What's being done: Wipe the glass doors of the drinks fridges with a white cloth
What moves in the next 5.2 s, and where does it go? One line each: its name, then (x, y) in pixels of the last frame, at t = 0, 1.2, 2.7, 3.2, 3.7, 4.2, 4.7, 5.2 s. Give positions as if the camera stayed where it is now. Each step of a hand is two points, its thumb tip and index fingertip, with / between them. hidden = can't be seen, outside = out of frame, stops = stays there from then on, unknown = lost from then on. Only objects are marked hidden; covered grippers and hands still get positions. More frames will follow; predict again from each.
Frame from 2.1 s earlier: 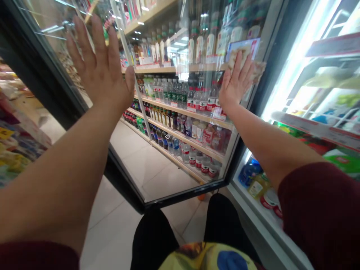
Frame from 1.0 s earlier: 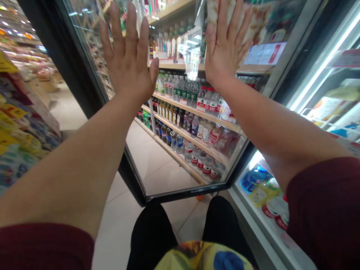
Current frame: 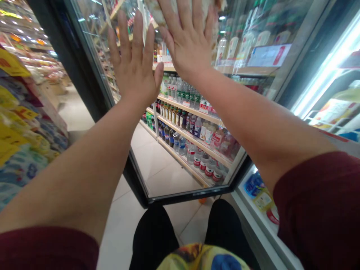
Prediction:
white patterned cloth: (188, 11) (228, 50) (246, 30) (190, 8) (173, 5) (241, 13) (230, 22) (264, 27)
left hand: (161, 71)/(153, 25) (159, 71)/(151, 25) (165, 65)/(154, 27) (166, 65)/(154, 30) (166, 67)/(152, 31) stops
right hand: (162, 22)/outside (209, 79)/(202, 55) (218, 47)/(228, 16) (177, 40)/outside (159, 28)/outside outside (207, 45)/(209, 10) (237, 43)/(250, 12)

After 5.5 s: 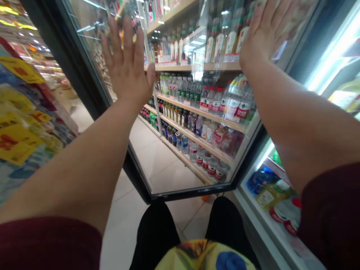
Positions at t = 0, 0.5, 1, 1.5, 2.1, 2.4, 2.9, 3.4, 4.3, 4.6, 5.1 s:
white patterned cloth: (278, 15) (276, 48) (277, 5) (208, 48) outside (202, 66) (190, 82) (173, 100) (156, 109) (126, 80) (165, 115)
black-framed glass fridge door: (181, 92) (180, 93) (180, 93) (181, 93) (177, 92) (177, 90) (182, 71) (180, 68) (179, 81) (178, 82) (174, 83)
left hand: (156, 73)/(146, 30) (153, 70)/(141, 28) (154, 65)/(142, 28) (156, 66)/(142, 27) (153, 76)/(140, 31) (151, 72)/(137, 32) (211, 109)/(209, 82) (183, 112)/(189, 91) (167, 118)/(175, 100) (155, 105)/(152, 80) (171, 123)/(185, 114)
right hand: (260, 13)/outside (264, 37)/(283, 27) outside (191, 78)/(186, 54) (184, 9)/outside (192, 82)/(185, 62) (206, 85)/(203, 63) (216, 110)/(216, 94) (218, 111)/(218, 95) stops

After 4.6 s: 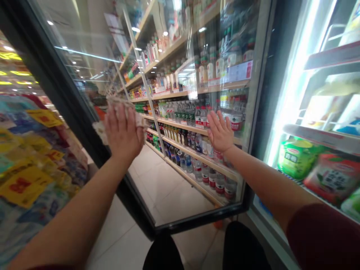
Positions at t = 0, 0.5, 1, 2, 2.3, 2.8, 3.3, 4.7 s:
white patterned cloth: (119, 121) (157, 143) (165, 143) (155, 118) (175, 144) (162, 129) (172, 127) hidden
black-framed glass fridge door: (166, 113) (163, 113) (170, 119) (169, 118) (169, 118) (166, 117) (168, 116) (185, 118)
left hand: (147, 136)/(141, 117) (164, 149)/(175, 140) (177, 150)/(187, 141) (179, 131)/(173, 113) (187, 148)/(194, 136) (179, 139)/(179, 124) (189, 139)/(193, 124) unknown

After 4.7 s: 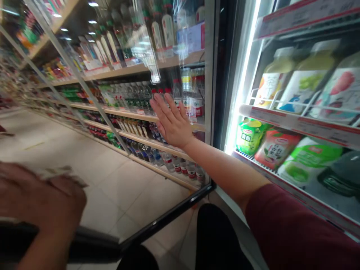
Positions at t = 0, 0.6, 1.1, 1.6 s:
white patterned cloth: hidden hidden (125, 173) (162, 167)

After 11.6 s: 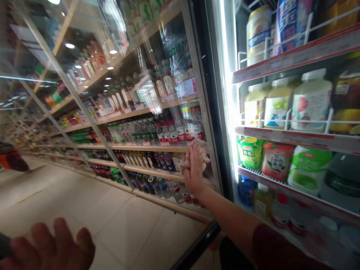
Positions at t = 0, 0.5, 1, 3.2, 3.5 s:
white patterned cloth: (196, 157) (175, 168) (141, 182) (109, 206) (99, 269)
black-framed glass fridge door: hidden hidden (119, 141) hidden outside
right hand: (189, 175)/(190, 155) (161, 186)/(158, 168) (134, 206)/(121, 192) (97, 230)/(87, 214) outside

